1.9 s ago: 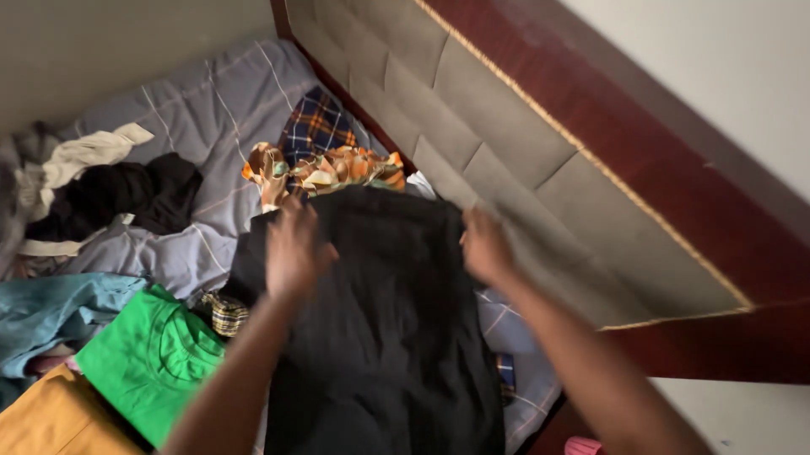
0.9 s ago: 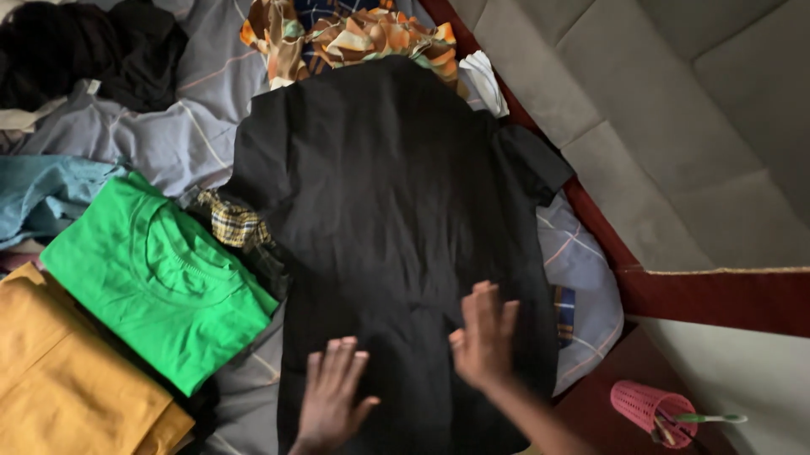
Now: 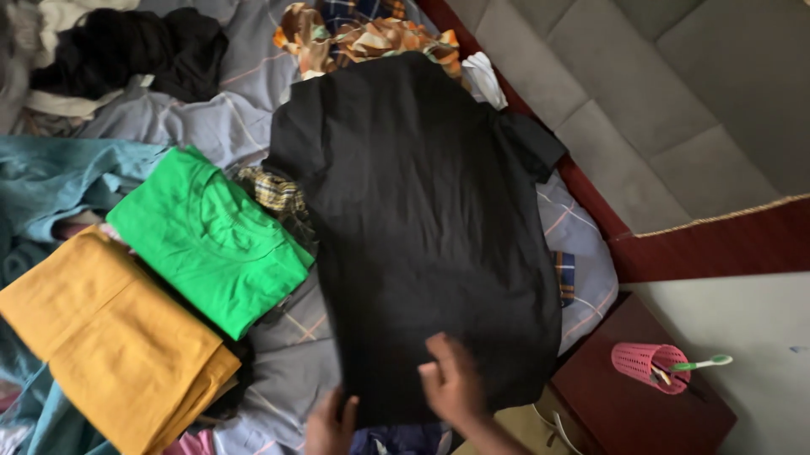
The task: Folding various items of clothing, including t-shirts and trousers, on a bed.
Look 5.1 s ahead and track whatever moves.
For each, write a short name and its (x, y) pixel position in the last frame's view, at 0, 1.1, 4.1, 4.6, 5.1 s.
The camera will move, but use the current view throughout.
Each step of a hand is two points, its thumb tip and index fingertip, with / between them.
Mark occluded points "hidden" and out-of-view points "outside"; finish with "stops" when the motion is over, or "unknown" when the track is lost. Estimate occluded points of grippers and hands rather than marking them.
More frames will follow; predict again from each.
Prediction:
black short-sleeved shirt: (424, 240) (418, 220) (430, 188) (447, 201) (447, 207)
left hand: (351, 399)/(339, 386) (289, 143)/(277, 159) (318, 51)/(309, 35) (413, 92)/(391, 56) (361, 80)/(348, 55)

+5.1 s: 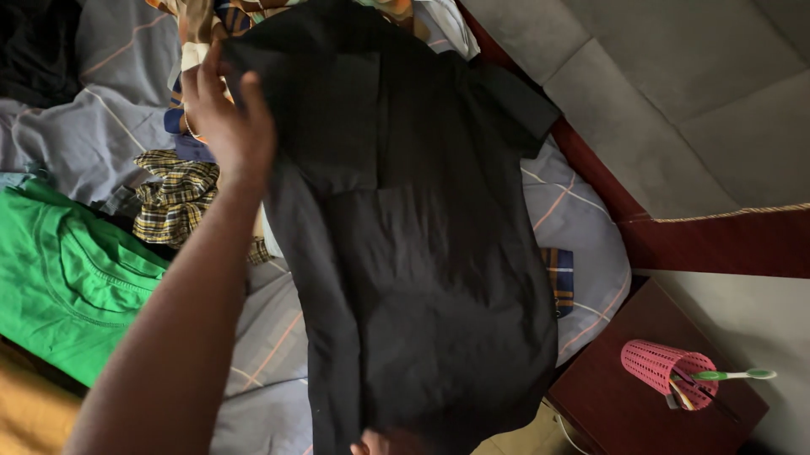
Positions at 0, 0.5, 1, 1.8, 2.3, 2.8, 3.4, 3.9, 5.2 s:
black short-sleeved shirt: (408, 227) (414, 220) (412, 224) (412, 224) (412, 224) (412, 224) (417, 212) (413, 206) (377, 212)
left hand: (262, 81)/(234, 50) (329, 116)/(275, 47) (335, 108)/(287, 63) (334, 136)/(285, 84) (359, 394)/(340, 356) (367, 440)/(344, 392) (480, 279)/(475, 238) (527, 145)/(522, 139) (397, 95)/(361, 76)

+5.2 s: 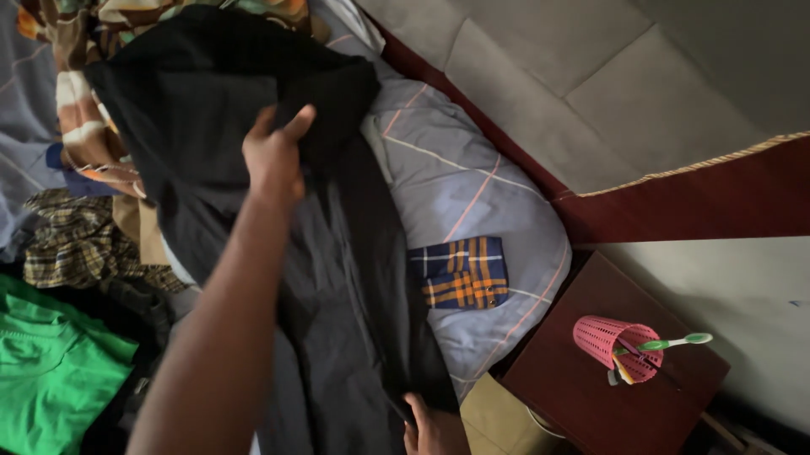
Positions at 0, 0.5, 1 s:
left hand: (298, 118)/(265, 102) (249, 143)/(217, 119) (347, 89)/(311, 19)
right hand: (407, 430)/(409, 396) (405, 434)/(404, 402) (383, 419)/(404, 413)

